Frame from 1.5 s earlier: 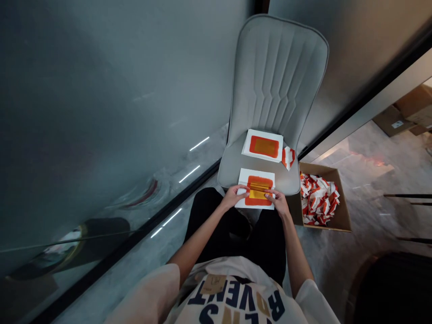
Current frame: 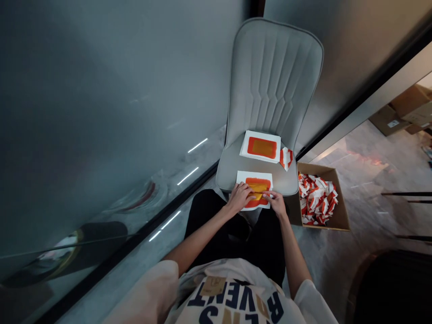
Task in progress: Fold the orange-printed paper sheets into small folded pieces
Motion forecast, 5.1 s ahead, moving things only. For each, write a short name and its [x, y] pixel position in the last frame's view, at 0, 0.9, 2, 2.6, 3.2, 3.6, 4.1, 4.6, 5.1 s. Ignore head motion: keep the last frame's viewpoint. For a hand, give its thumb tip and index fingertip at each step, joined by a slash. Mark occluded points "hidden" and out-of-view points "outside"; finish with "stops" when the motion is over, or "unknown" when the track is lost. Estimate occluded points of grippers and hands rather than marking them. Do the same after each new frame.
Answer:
left hand: [256, 195]/[255, 193] [254, 195]/[254, 195] [252, 188]/[253, 188] [251, 189]/[261, 188] [252, 195]/[259, 188] [249, 196]/[256, 185] [244, 193]/[251, 182] [237, 205]/[245, 186] [234, 192]/[243, 190]
right hand: [264, 195]/[262, 194] [263, 195]/[263, 194] [265, 191]/[272, 194] [268, 192]/[274, 190] [265, 193]/[265, 188] [254, 202]/[258, 188] [256, 203]/[262, 190] [260, 204]/[265, 191] [265, 212]/[272, 204]

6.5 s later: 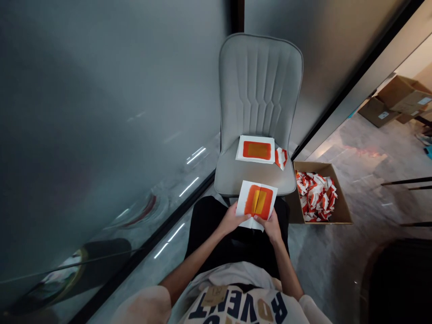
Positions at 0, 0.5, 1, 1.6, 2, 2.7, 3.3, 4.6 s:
white paper sheet with orange and gold print: [257, 204] [257, 202] [258, 203] [255, 206] [254, 207] [255, 207] [254, 203] [250, 229]
left hand: [252, 215]/[248, 204] [252, 215]/[238, 199] [252, 216]/[253, 212] [251, 219]/[249, 215] [251, 225]/[248, 221] [253, 223]/[251, 216] [250, 213]/[253, 210] [255, 217]/[252, 210]
right hand: [255, 216]/[262, 205] [260, 215]/[275, 209] [258, 217]/[259, 212] [254, 223]/[255, 216] [253, 228]/[254, 221] [255, 226]/[256, 219] [256, 217]/[257, 213] [253, 218]/[255, 213]

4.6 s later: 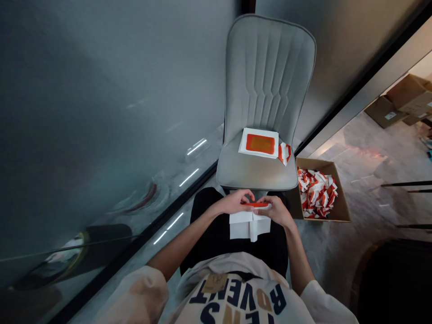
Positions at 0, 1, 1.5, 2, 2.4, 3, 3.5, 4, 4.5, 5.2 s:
white paper sheet with orange and gold print: [250, 221] [247, 221] [249, 197] [254, 202] [254, 179] [253, 185] stops
left hand: [257, 210]/[253, 203] [253, 217]/[251, 212] [250, 190]/[248, 189] [255, 201]/[253, 195] [256, 182]/[255, 178] [245, 193]/[235, 190] [248, 195]/[239, 192] [252, 197]/[243, 192] [250, 199]/[245, 190] [252, 200]/[251, 197]
right hand: [254, 212]/[256, 207] [258, 205]/[259, 208] [270, 208]/[262, 201] [263, 200]/[261, 197] [265, 188]/[262, 185] [254, 197]/[250, 192] [266, 193]/[271, 191] [257, 197]/[267, 193] [258, 200]/[271, 198] [256, 203]/[256, 197]

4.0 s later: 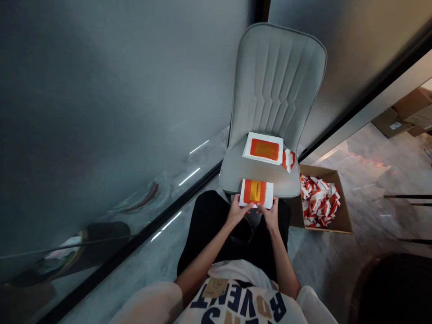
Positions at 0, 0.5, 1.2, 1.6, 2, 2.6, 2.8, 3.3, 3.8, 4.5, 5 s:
white paper sheet with orange and gold print: [257, 193] [259, 195] [258, 192] [259, 195] [260, 195] [261, 196] [262, 197] [262, 197] [261, 221] [253, 233] [258, 235]
left hand: [254, 203]/[246, 197] [253, 205]/[247, 195] [254, 206]/[254, 203] [255, 208]/[254, 205] [255, 208]/[256, 204] [258, 209]/[257, 204] [257, 206]/[256, 202] [260, 205]/[263, 206] [262, 208]/[261, 210] [258, 218]/[256, 218] [257, 220]/[257, 221]
right hand: [259, 203]/[270, 199] [260, 207]/[274, 205] [258, 210]/[258, 203] [260, 212]/[260, 204] [259, 210]/[260, 204] [261, 211]/[262, 207] [261, 209]/[262, 206] [266, 207]/[264, 206] [263, 212]/[262, 213] [270, 219]/[265, 215] [262, 221]/[259, 225]

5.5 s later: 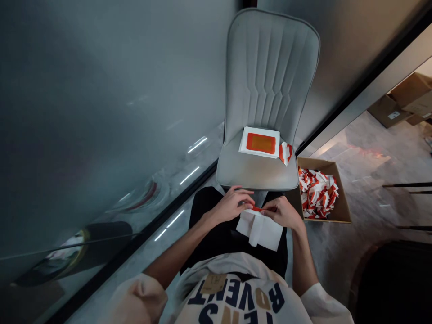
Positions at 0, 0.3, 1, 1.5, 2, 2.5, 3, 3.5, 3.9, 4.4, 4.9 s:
white paper sheet with orange and gold print: [260, 228] [260, 211] [254, 209] [251, 208] [255, 209] [253, 211] [251, 212] [250, 206] [255, 185] [258, 183] [258, 183]
left hand: [251, 205]/[253, 205] [234, 196]/[242, 195] [249, 206]/[243, 201] [247, 204]/[245, 202] [250, 205]/[245, 203] [252, 208]/[248, 201] [251, 211]/[249, 203] [252, 202]/[245, 192] [255, 182]/[254, 177] [259, 185]/[257, 172] [260, 190]/[263, 178]
right hand: [261, 211]/[260, 216] [274, 197]/[273, 201] [263, 204]/[266, 206] [255, 208]/[258, 209] [258, 208]/[260, 206] [254, 208]/[254, 205] [254, 210]/[253, 203] [256, 202]/[253, 197] [256, 181]/[259, 181] [261, 176]/[265, 174] [263, 174]/[265, 172]

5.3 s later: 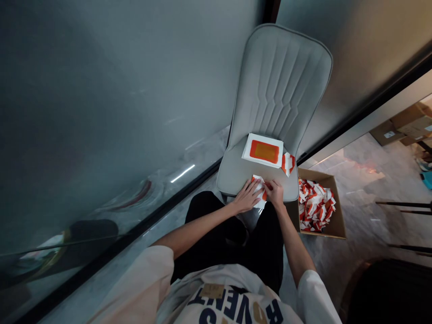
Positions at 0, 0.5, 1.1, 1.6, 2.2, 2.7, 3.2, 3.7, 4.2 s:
left hand: [260, 199]/[265, 188] [258, 198]/[261, 188] [259, 195]/[264, 187] [253, 184]/[259, 179] [255, 181]/[257, 181] [256, 184]/[257, 185] [255, 191]/[259, 185] [257, 192]/[258, 185] [249, 195]/[247, 190]
right hand: [264, 184]/[264, 182] [263, 186]/[260, 185] [267, 195]/[265, 187] [262, 191]/[258, 185] [262, 192]/[257, 185] [262, 192]/[257, 185] [261, 188]/[256, 180] [260, 179]/[259, 175] unknown

